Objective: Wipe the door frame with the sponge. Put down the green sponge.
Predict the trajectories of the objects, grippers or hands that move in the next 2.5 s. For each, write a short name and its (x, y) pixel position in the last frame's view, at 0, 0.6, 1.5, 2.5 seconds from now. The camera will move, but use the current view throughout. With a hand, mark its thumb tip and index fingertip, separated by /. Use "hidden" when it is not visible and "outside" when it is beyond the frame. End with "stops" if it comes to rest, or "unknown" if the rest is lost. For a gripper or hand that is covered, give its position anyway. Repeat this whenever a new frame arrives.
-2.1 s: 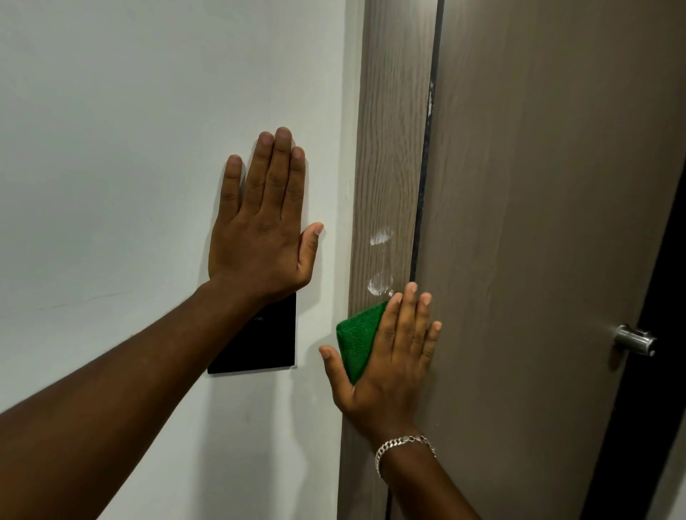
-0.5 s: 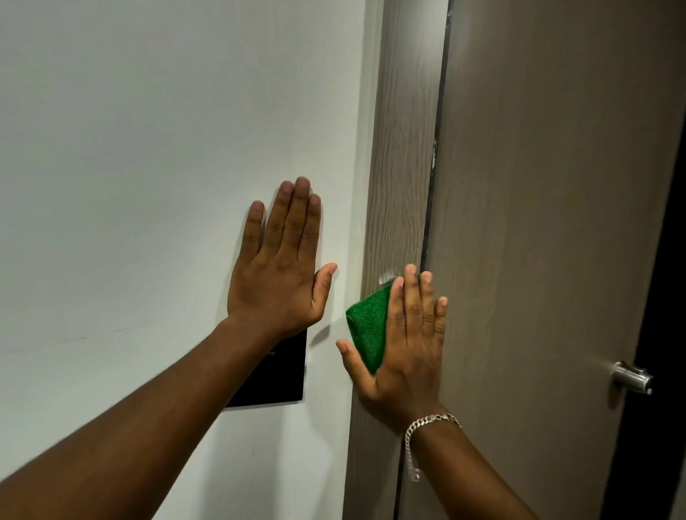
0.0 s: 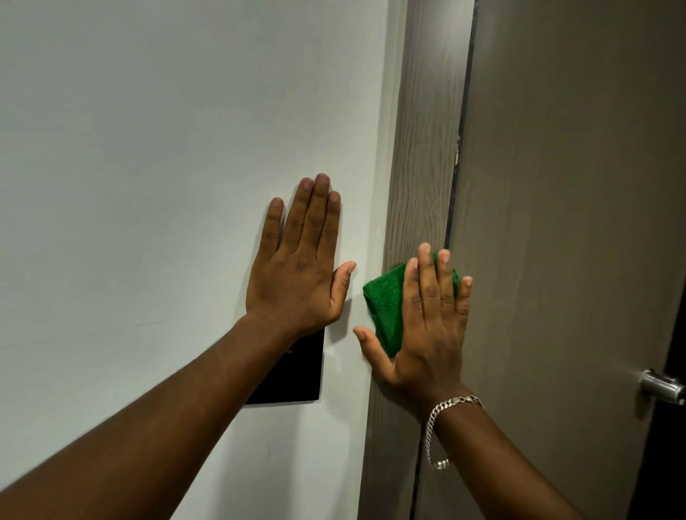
green sponge cloth: (408, 307) (402, 313) (412, 326) outside
left hand: (350, 260)/(327, 190) (349, 261)/(327, 193) (401, 379)/(383, 340) outside
right hand: (361, 313)/(419, 253) (356, 336)/(403, 271) (412, 325)/(418, 279) outside

